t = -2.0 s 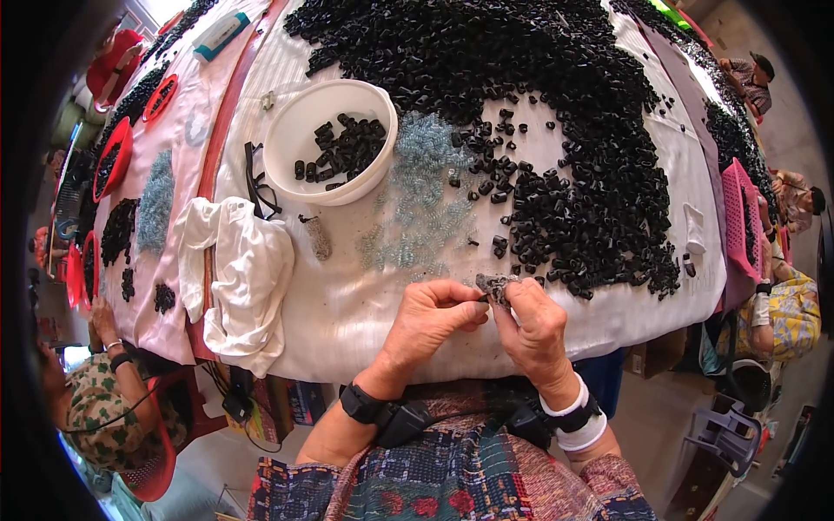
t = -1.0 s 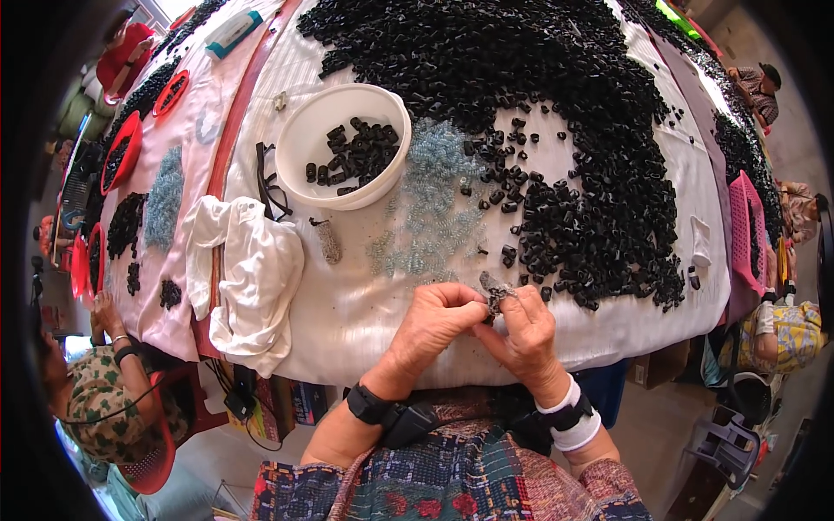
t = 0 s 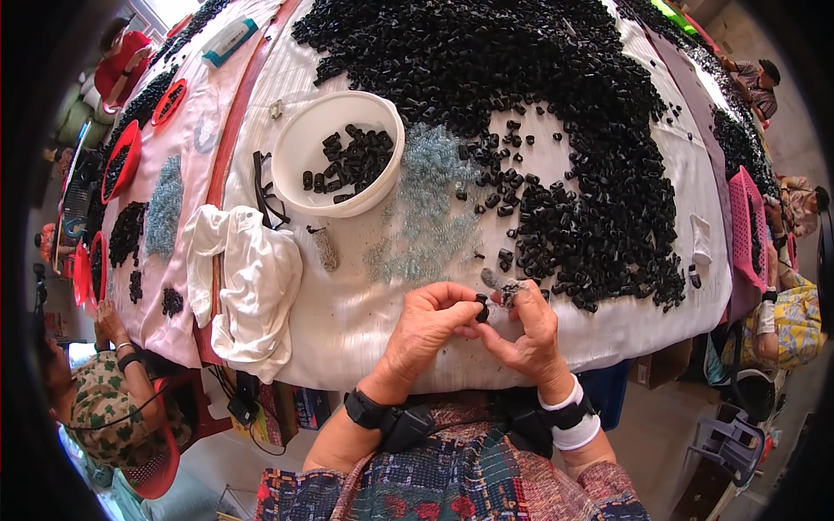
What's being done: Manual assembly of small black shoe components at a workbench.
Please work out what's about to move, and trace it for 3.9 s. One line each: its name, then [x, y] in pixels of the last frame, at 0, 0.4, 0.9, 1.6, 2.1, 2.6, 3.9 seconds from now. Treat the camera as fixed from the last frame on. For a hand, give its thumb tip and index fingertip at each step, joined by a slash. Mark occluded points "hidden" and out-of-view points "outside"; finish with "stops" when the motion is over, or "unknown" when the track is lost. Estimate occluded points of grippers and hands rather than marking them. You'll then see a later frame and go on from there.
left hand: [474, 301]/[475, 297] [482, 311]/[481, 308] [483, 319]/[481, 305] [482, 314]/[483, 305] stops
right hand: [487, 325]/[501, 297] [494, 311]/[503, 307] [497, 309]/[499, 297] [503, 320]/[502, 309] [489, 319]/[497, 299] [475, 323]/[487, 300] [478, 317]/[498, 306]

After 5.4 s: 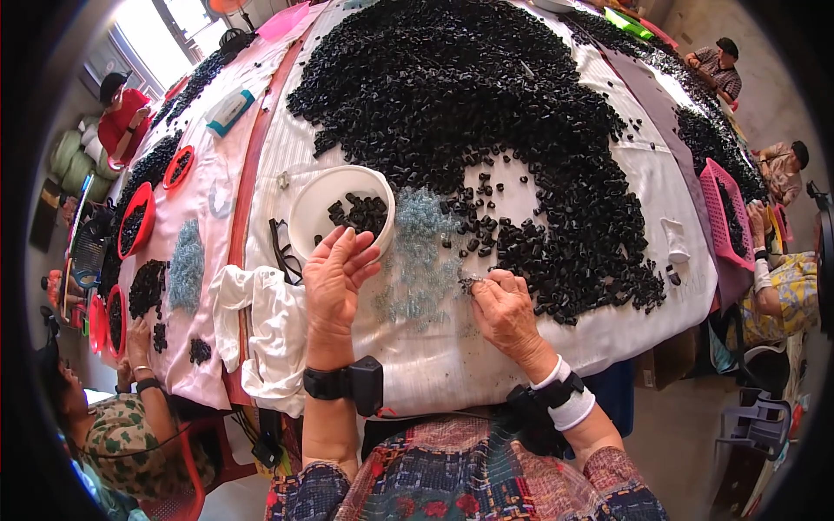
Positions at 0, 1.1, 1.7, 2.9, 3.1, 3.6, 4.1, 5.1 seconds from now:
small black plastic component: hidden hidden [486, 304] [486, 304] [487, 300] [491, 328] [451, 325] [444, 320]
left hand: [343, 233]/[349, 228] [433, 302]/[439, 298] [422, 310]/[428, 306] [451, 327]/[459, 325] [454, 323]/[460, 319] [457, 334]/[456, 329] [443, 328]/[445, 317] [441, 327]/[441, 317]
right hand: [480, 301]/[475, 288] [640, 281]/[647, 276] [516, 315]/[513, 302] [505, 298]/[499, 284] [502, 309]/[496, 292] [486, 330]/[483, 312] [485, 325]/[480, 312] [484, 324]/[479, 310]

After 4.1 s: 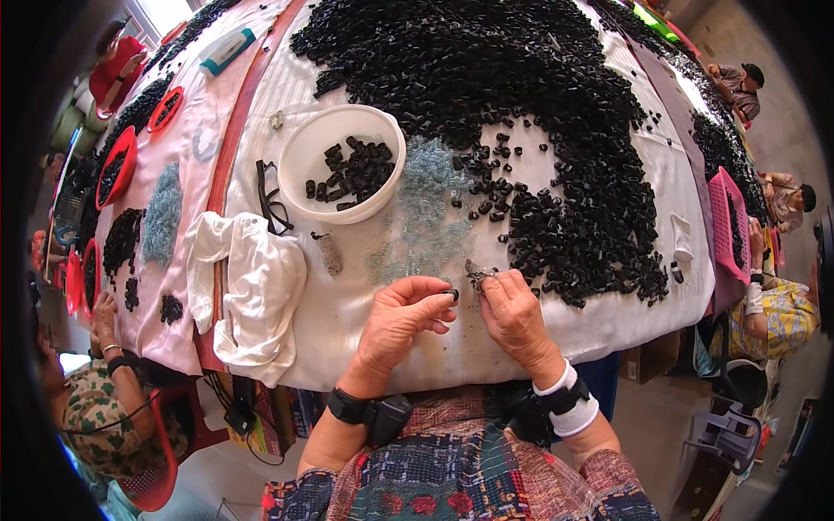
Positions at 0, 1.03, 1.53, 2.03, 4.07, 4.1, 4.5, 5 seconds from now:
small black plastic component: [453, 294] [446, 288] [461, 296] [480, 297] stops
left hand: [444, 297]/[446, 285] [442, 296]/[442, 285] [458, 302]/[456, 292] [477, 305]/[476, 294] [475, 310]/[475, 298] [476, 310]/[476, 298] stops
right hand: [487, 297]/[484, 283] [486, 296]/[483, 281] [490, 305]/[497, 292] [499, 307]/[496, 289] [510, 288]/[507, 272] [509, 293]/[506, 275] [502, 299]/[507, 287] [501, 308]/[504, 297]

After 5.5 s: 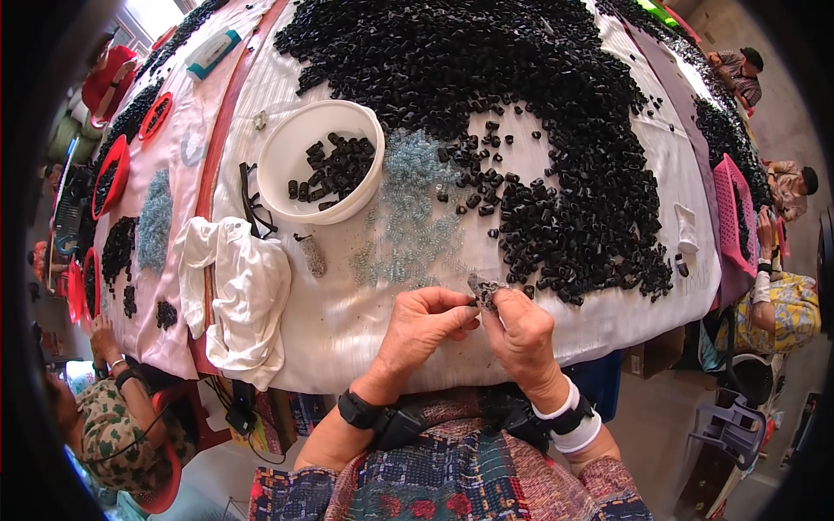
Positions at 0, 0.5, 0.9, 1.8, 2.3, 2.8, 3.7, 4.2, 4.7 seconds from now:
small black plastic component: hidden hidden hidden hidden hidden hidden [518, 300] [487, 324] [457, 295]
left hand: [471, 308]/[471, 302] [471, 305]/[471, 301] [465, 301]/[467, 298] [471, 305]/[472, 308] [469, 307]/[471, 310] [465, 297]/[465, 300] [323, 190]/[327, 177] [476, 314]/[476, 306] [450, 302]/[450, 292]
right hand: [491, 311]/[492, 300] [485, 314]/[489, 297] [459, 323]/[474, 291] [467, 317]/[483, 307] [466, 315]/[484, 310] [525, 283]/[527, 263] [506, 299]/[520, 281] [480, 324]/[492, 294] [483, 277]/[484, 263]

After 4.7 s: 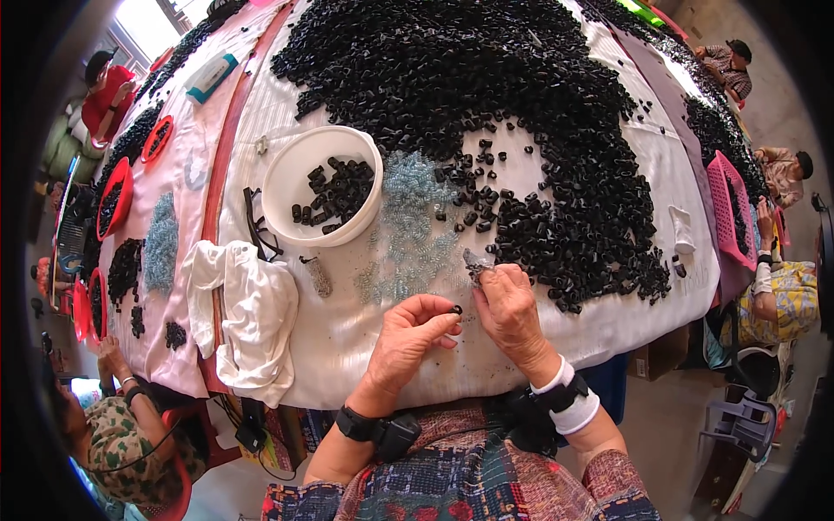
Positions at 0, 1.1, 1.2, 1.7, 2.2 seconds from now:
small black plastic component: [457, 310] [473, 313] stops
left hand: [451, 317]/[450, 307] [469, 321]/[469, 311] stops
right hand: [483, 291]/[482, 278] [498, 316]/[494, 297] [505, 312]/[503, 294] [517, 299]/[515, 285] [511, 308]/[509, 295]

